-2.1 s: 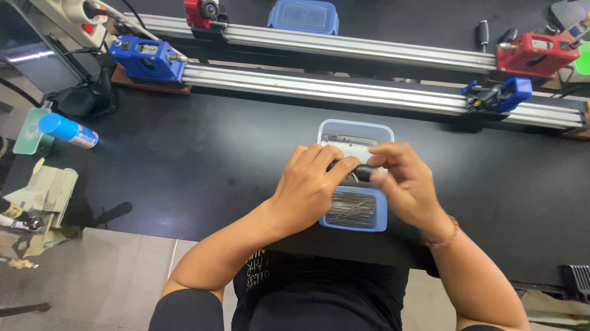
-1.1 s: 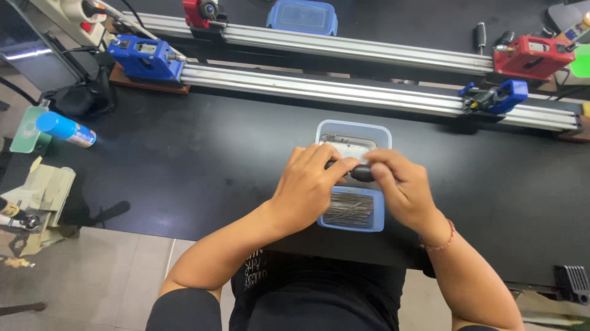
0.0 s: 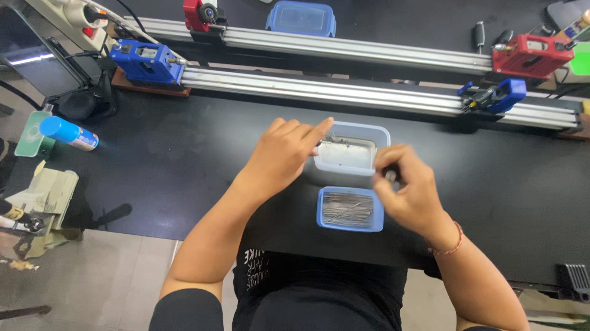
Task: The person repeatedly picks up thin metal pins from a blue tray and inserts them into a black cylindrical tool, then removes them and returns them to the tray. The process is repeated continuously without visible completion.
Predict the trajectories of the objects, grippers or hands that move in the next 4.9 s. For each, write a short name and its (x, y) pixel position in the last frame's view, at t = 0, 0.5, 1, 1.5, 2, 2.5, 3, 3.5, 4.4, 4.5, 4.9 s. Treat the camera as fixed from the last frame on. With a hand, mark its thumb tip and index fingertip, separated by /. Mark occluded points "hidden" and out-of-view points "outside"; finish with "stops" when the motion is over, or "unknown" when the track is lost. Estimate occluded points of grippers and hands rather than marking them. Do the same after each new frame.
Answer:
black handle tool with thin metal shaft: (312, 145) (317, 158) (322, 188) (322, 188) (333, 191) (330, 171) (330, 169) (334, 171) (331, 170) (330, 169) (334, 172)
black oval winding handle: (392, 174) hidden hidden hidden hidden (379, 184) (362, 173) (362, 175) (365, 177) (359, 174) (366, 179)
thin metal pin: hidden hidden (350, 196) (350, 195) (348, 194) (343, 182) (339, 171) (348, 187) (349, 187) (345, 176) (353, 182)
left hand: (317, 150)/(335, 119) (328, 168)/(336, 134) (338, 193)/(343, 187) (335, 190)/(339, 184) (344, 209)/(356, 194) (336, 181)/(345, 165) (333, 176)/(342, 162) (339, 180)/(348, 163) (342, 176)/(356, 164) (338, 173)/(349, 164) (343, 179)/(359, 164)
right hand: (375, 171)/(385, 169) (363, 201)/(372, 208) (365, 190)/(358, 193) (366, 188)/(364, 192) (367, 179)/(358, 188) (377, 191)/(372, 187) (365, 180)/(369, 171) (374, 180)/(359, 174) (377, 154)/(378, 203) (373, 164)/(358, 173) (380, 157)/(375, 207)

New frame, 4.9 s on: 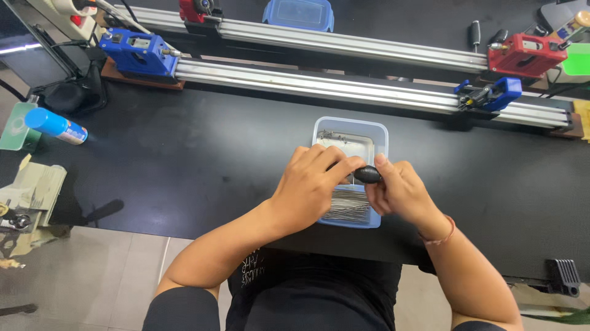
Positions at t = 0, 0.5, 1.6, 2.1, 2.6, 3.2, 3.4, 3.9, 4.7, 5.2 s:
black handle tool with thin metal shaft: (336, 167) (335, 168) (323, 144) (336, 190) (337, 184) (334, 164) (335, 165) (339, 167) stops
thin metal pin: hidden hidden hidden (355, 194) (353, 188) (351, 179) (350, 176) (349, 170) stops
left hand: (344, 175)/(361, 160) (346, 173)/(362, 160) (331, 156)/(337, 125) (351, 200)/(356, 190) (349, 197)/(358, 185) (336, 171)/(345, 156) (336, 170)/(347, 156) (341, 171)/(352, 156) (344, 166)/(355, 137) (347, 169)/(356, 139)
right hand: (381, 153)/(375, 203) (382, 154)/(376, 200) (356, 204)/(357, 208) (369, 183)/(359, 192) (366, 178)/(359, 185) (372, 179)/(370, 162) (373, 170)/(372, 163) (372, 171)/(359, 167) (365, 171)/(362, 170) (362, 175)/(364, 165)

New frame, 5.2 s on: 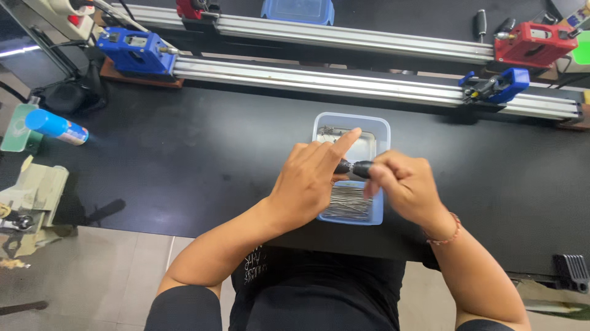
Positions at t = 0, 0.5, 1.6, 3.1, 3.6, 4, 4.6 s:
black handle tool with thin metal shaft: (339, 166) (339, 168) (340, 163) (334, 187) (336, 184) (335, 165) (337, 166)
black oval winding handle: (365, 169) (366, 170) (381, 171) hidden hidden (384, 177) (361, 166)
thin metal pin: hidden hidden hidden (354, 191) (351, 189) (349, 180) (346, 167)
left hand: (347, 168)/(356, 138) (346, 170)/(357, 151) (351, 176)/(360, 132) (348, 197)/(354, 182) (347, 198)/(357, 185) (340, 172)/(348, 159) (340, 171)/(350, 155)
right hand: (363, 173)/(365, 163) (364, 179)/(368, 159) (371, 173)/(369, 156) (373, 184)/(360, 190) (365, 176)/(359, 182) (372, 184)/(374, 175) (368, 175)/(363, 161)

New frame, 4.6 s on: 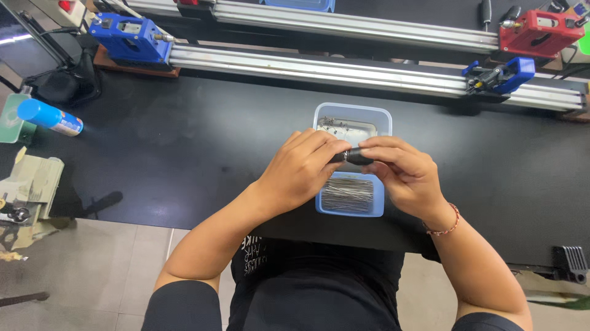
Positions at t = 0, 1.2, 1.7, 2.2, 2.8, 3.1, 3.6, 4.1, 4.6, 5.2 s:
black handle tool with thin metal shaft: (336, 157) (337, 158) (339, 158) (347, 161) (349, 161) (341, 153) (328, 140) (337, 182) (337, 175) (335, 157)
black oval winding handle: (360, 156) (370, 164) (370, 164) (375, 164) (373, 164) (395, 153) hidden hidden hidden (371, 159)
thin metal pin: (346, 158) (353, 177) (356, 170) (360, 166) (358, 162) hidden hidden hidden hidden hidden
thin metal pin: hidden hidden hidden hidden hidden hidden hidden (356, 184) (352, 181) (349, 170)
left hand: (339, 162)/(349, 145) (348, 161)/(365, 146) (348, 160)/(363, 140) (352, 162)/(363, 130) (347, 153)/(364, 127) (329, 148)/(352, 115) (338, 154)/(348, 122) (352, 200)/(356, 183) (349, 189)/(357, 177) (338, 159)/(344, 150)
right hand: (367, 166)/(363, 152) (385, 141)/(385, 192) (384, 142)/(383, 192) (382, 146)/(378, 191) (369, 175)/(375, 155) (377, 157)/(390, 156) (357, 191)/(360, 194) (375, 172)/(361, 184) (362, 172)/(358, 178) (374, 165)/(376, 142)

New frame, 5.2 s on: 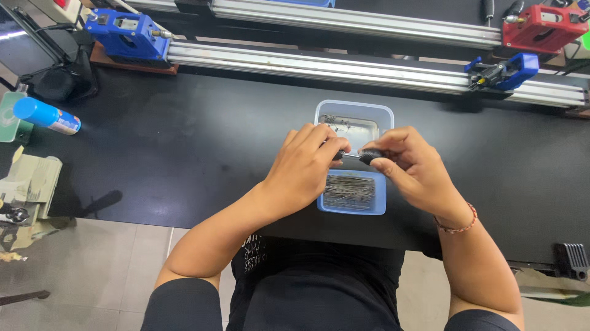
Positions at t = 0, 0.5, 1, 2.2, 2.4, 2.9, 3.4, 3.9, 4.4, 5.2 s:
black handle tool with thin metal shaft: (336, 154) (339, 158) (347, 160) (342, 159) (336, 153) (338, 153) (337, 152) (326, 136) (330, 158) (338, 173)
thin metal pin: (351, 168) (349, 159) (358, 163) (358, 168) (352, 161) (355, 160) (356, 154) hidden hidden hidden
left hand: (340, 157)/(345, 148) (339, 158)/(348, 146) (351, 164)/(356, 147) (345, 157)/(371, 141) (344, 159)/(360, 148) (345, 159)/(362, 150) (349, 167)/(363, 114) (332, 142)/(338, 121) (339, 164)/(345, 152) (352, 190)/(356, 175)
right hand: (375, 162)/(377, 140) (368, 164)/(362, 149) (378, 148)/(378, 197) (388, 141)/(382, 193) (370, 175)/(377, 151) (384, 146)/(370, 147) (370, 167)/(376, 151) (361, 194)/(359, 197) (359, 189)/(362, 191) (372, 170)/(360, 175)

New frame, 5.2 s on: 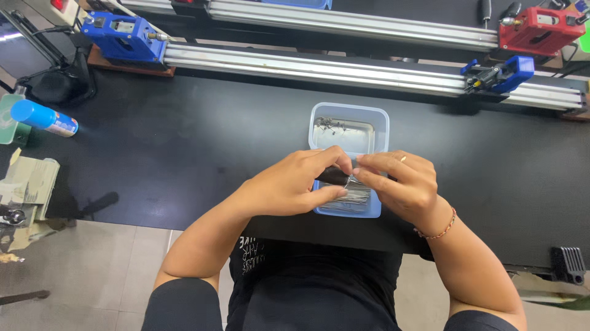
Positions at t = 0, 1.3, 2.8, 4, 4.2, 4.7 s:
black handle tool with thin metal shaft: (332, 176) (333, 160) (338, 159) (333, 154) (307, 130) (323, 152)
black oval winding handle: hidden (357, 160) (364, 162) (370, 159) (385, 167) hidden
thin metal pin: (349, 179) (342, 162) (350, 163) (353, 156) hidden hidden
left hand: (346, 192)/(349, 177) (336, 164)/(346, 149) (345, 160)/(356, 126) (345, 163)/(350, 104) (305, 135)/(325, 100) (335, 162)/(348, 128)
right hand: (367, 172)/(354, 178) (365, 168)/(359, 152) (361, 167)/(363, 150) (363, 168)/(370, 146) (371, 162)/(380, 160) (352, 187)/(353, 187)

